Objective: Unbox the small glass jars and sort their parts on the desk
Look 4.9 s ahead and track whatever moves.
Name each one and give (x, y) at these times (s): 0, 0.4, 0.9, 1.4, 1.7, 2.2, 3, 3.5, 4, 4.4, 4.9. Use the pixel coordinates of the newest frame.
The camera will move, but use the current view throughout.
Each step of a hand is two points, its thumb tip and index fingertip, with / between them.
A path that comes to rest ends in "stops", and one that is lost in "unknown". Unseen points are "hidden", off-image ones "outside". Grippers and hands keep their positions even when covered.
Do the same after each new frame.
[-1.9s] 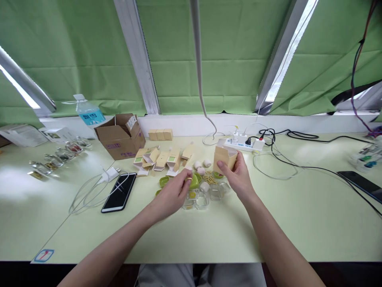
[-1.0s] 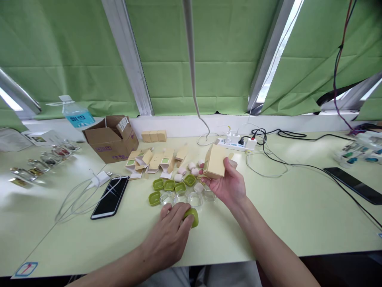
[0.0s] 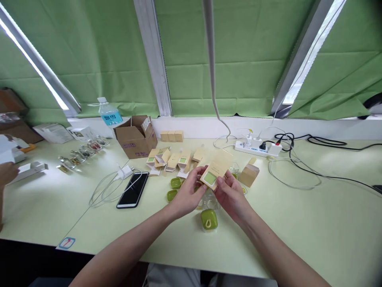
small kraft box with green label: (216, 168) (212, 172) (218, 167) (219, 170) (219, 171) (217, 170) (216, 173) (175, 142) (175, 148) stops
small kraft box with green label: (248, 173) (248, 173) (248, 173) (248, 173) (248, 173) (248, 173) (248, 173) (249, 174) (249, 175) (248, 174) (214, 171)
left hand: (209, 184)/(209, 169) (213, 185)/(205, 170) (208, 184)/(201, 168) (209, 187)/(205, 172) (208, 183)/(205, 178) (201, 178)/(204, 171) (209, 181)/(203, 175) (173, 141)/(169, 144) (175, 144)/(167, 145) (182, 154)/(182, 149) (202, 179)/(202, 172)
right hand: (219, 176)/(216, 165) (213, 180)/(212, 167) (217, 178)/(216, 166) (226, 169)/(220, 163) (223, 171)/(222, 164) (222, 170)/(220, 165) (212, 176)/(216, 170) (232, 167)/(232, 167) (255, 168)/(260, 158) (249, 177)/(254, 163) (223, 166)/(215, 166)

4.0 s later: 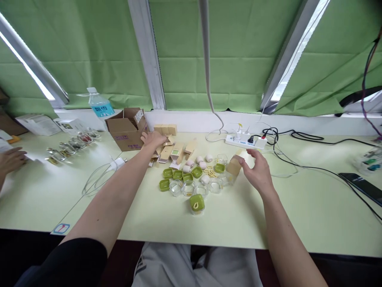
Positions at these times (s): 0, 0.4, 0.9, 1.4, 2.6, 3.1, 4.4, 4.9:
small kraft box with green label: (235, 165) (234, 165) (201, 159) (203, 160) (199, 162) (195, 158) (198, 161) (158, 132)
left hand: (167, 137)/(160, 138) (174, 145)/(174, 141) (191, 167)/(191, 161) (192, 166)/(193, 159) (197, 166)/(195, 162) (195, 176)/(197, 161) (192, 162)/(191, 161) (159, 130)/(154, 131)
right hand: (240, 159)/(246, 150) (235, 167)/(240, 155) (210, 155)/(203, 156) (210, 165)/(205, 150) (206, 156)/(210, 156) (198, 165)/(206, 154) (201, 161)/(201, 157) (205, 159)/(206, 156)

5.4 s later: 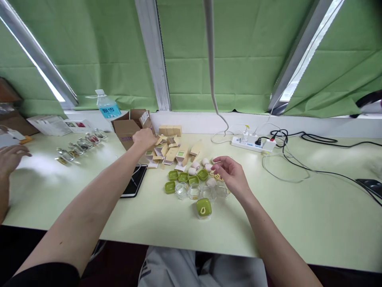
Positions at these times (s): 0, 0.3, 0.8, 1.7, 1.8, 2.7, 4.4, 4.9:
green jar lid: (204, 207) (204, 207) (204, 206) (190, 193) (190, 196) (196, 166) (192, 162) (184, 157)
small clear glass jar: (204, 216) (204, 216) (205, 216) (199, 207) stops
small white round insert: hidden hidden hidden (198, 195) (198, 197) (201, 164) (223, 156) (211, 160)
thin yellow loop: (203, 210) (203, 210) (201, 208) (186, 191) (186, 192) hidden hidden hidden
right hand: (213, 164)/(214, 163) (212, 200)/(209, 189) (207, 215)/(206, 198) (200, 202)/(199, 188) (199, 204)/(197, 190) (202, 169)/(197, 158) (218, 159)/(221, 151) (211, 160)/(210, 157)

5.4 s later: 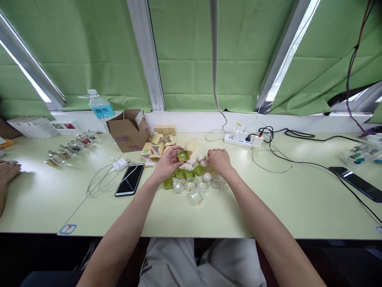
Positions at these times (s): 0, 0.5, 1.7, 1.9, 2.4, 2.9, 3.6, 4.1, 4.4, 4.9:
green jar lid: (183, 155) (183, 155) (188, 163) (188, 163) (189, 162) (187, 158) (175, 161) (158, 179) stops
thin yellow loop: hidden hidden hidden hidden hidden (198, 160) (223, 158) (220, 158) (221, 158) hidden
left hand: (187, 163)/(183, 151) (187, 163)/(183, 150) (191, 171)/(193, 155) (190, 169)/(193, 155) (190, 169)/(193, 155) (186, 164)/(188, 151) (177, 168)/(175, 156) (159, 183)/(160, 176) (161, 184)/(160, 179) (157, 146)/(159, 144)
right hand: (211, 158)/(210, 158) (214, 162)/(211, 161) (191, 161)/(189, 161) (192, 161)/(190, 161) (193, 161)/(191, 161) (203, 157)/(202, 159) (227, 156)/(224, 157) (225, 157)/(222, 159) (227, 157)/(224, 159) (227, 156)/(225, 159)

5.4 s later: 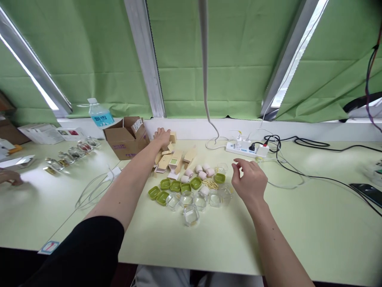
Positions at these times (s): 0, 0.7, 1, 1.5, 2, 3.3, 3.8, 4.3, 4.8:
small kraft box with green label: (173, 137) (173, 137) (174, 137) (175, 136) (187, 171) (196, 178) (196, 178) (196, 177) (208, 168)
small glass jar with green lid: hidden hidden hidden hidden hidden hidden hidden (184, 175) (168, 165)
left hand: (173, 145)/(170, 133) (176, 139)/(174, 135) (177, 139)/(175, 134) (179, 139)/(175, 131) (190, 170)/(182, 163) (180, 182)/(186, 181) (187, 180)/(189, 173) (178, 171)/(175, 175) (163, 162)/(162, 167)
right hand: (236, 165)/(233, 161) (233, 165)/(231, 159) (231, 166)/(229, 160) (228, 166)/(227, 162) (187, 179)/(192, 161) (197, 185)/(198, 170) (197, 185)/(196, 170) (195, 184)/(197, 168) (211, 175)/(216, 163)

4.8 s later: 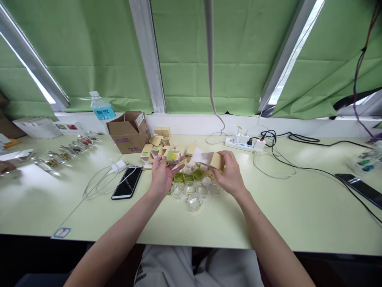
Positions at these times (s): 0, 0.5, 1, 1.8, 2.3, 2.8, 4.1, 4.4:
small kraft box with green label: (210, 159) (216, 163) (198, 157) (196, 158) (197, 158) (194, 157) (198, 154) (199, 160)
small glass jar with green lid: (173, 156) (175, 166) (178, 175) (181, 183) (182, 184) (182, 186) (182, 182) (182, 180)
left hand: (168, 153)/(167, 158) (173, 160)/(173, 156) (187, 162)/(186, 170) (191, 166)/(194, 169) (189, 164)/(197, 166) (191, 174)/(196, 170) (191, 167)/(189, 164) (191, 172)/(196, 172)
right hand: (213, 166)/(218, 154) (216, 169)/(222, 159) (204, 155)/(199, 151) (200, 163)/(199, 152) (199, 166)/(197, 153) (194, 168)/(197, 154) (202, 153)/(201, 148) (200, 154)/(202, 153)

